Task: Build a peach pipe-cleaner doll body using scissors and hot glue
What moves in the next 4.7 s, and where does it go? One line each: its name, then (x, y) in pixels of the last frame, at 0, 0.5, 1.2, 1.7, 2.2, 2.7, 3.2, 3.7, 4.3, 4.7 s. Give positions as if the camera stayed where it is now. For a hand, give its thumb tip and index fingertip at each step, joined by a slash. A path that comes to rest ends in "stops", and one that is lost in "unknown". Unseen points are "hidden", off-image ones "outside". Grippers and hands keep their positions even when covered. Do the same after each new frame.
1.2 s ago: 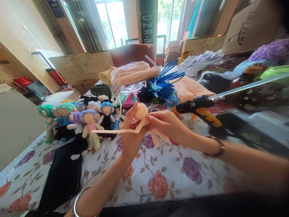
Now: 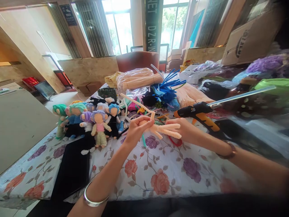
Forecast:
peach pipe-cleaner doll body: (156, 128) (147, 135) (154, 134) (155, 131) (153, 128) (144, 131) (148, 132) (149, 129) (148, 124) (145, 123)
left hand: (155, 121)/(154, 122) (154, 121)/(153, 126) (137, 106)/(152, 117) (141, 112)/(141, 110) (157, 121)/(148, 111) (149, 124)/(153, 119) (154, 123)/(158, 119) (155, 122)/(159, 125) (156, 120)/(156, 124) (152, 119)/(154, 122)
right hand: (164, 132)/(169, 136) (169, 134)/(173, 128) (156, 122)/(157, 127) (160, 120)/(160, 119) (161, 116)/(164, 116) (160, 114)/(152, 110) (158, 116)/(154, 120) (162, 120)/(157, 120) (161, 121)/(163, 127) (158, 122)/(161, 131)

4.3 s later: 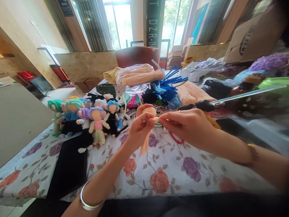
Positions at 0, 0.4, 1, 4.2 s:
peach pipe-cleaner doll body: (149, 122) (145, 121) (142, 118) (147, 127)
red-handled scissors: (175, 135) hidden hidden (165, 133)
left hand: (157, 118)/(156, 122) (153, 117)/(154, 120) (152, 118)/(152, 120) (147, 112)/(147, 117)
right hand: (162, 119)/(164, 126) (160, 120)/(162, 130) (156, 124)/(157, 131) (157, 131)/(166, 135)

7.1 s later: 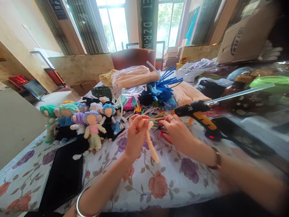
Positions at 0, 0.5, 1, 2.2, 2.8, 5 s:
peach pipe-cleaner doll body: (148, 131) (148, 132) (158, 132) (160, 128) (161, 130) (150, 129)
left hand: (149, 120)/(149, 120) (149, 120)/(149, 121) (155, 122)/(158, 121) (153, 126)/(155, 125) (155, 129)/(154, 129) (151, 121)/(151, 121)
right hand: (164, 131)/(160, 126) (160, 136)/(149, 131) (158, 126)/(155, 127) (160, 128)/(156, 129) (161, 128)/(159, 129) (184, 118)/(183, 115)

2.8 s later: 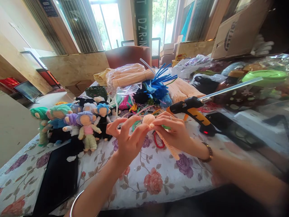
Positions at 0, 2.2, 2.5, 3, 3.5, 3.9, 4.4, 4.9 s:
peach pipe-cleaner doll body: (154, 128) (145, 128) (142, 128) (140, 123) stops
black and orange hot glue gun: (190, 107) (188, 105) (189, 101) (175, 109) (173, 111) stops
left hand: (149, 127)/(147, 128) (145, 120)/(146, 119) (143, 118)/(145, 118) (141, 117)/(138, 119) stops
right hand: (154, 126)/(152, 128) (179, 115)/(177, 112) (179, 106)/(179, 110) (168, 114)/(168, 123) (167, 117)/(171, 124) stops

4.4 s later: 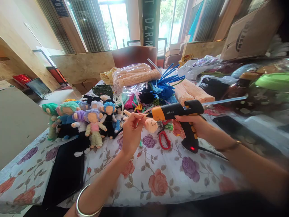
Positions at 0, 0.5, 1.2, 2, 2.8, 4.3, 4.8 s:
black and orange hot glue gun: (182, 112) (182, 111) (182, 112) (182, 111) (182, 110) (209, 97) (199, 105)
right hand: (175, 117)/(181, 126) (175, 117)/(181, 126) (174, 117)/(181, 126) (174, 117)/(178, 127) (175, 115)/(173, 124) (196, 102)/(199, 108) (189, 111)/(193, 116)

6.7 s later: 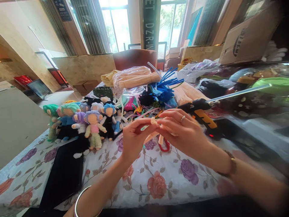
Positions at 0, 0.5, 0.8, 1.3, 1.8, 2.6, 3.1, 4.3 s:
peach pipe-cleaner doll body: (159, 130) (160, 129) (166, 137) (168, 138) (170, 140) (175, 142) (176, 142) (155, 132)
left hand: (156, 126)/(153, 122) (155, 126)/(153, 121) (159, 128)/(158, 124) (161, 129)/(159, 127) (162, 131)/(160, 129) (163, 133)/(162, 130) (165, 133)/(163, 131) (152, 123)/(152, 122)
right hand: (159, 128)/(157, 125) (162, 124)/(156, 122) (163, 127)/(160, 126) (166, 130)/(161, 131) (164, 131)/(163, 131) (166, 133)/(165, 137) (166, 135)/(164, 139) (165, 120)/(161, 124)

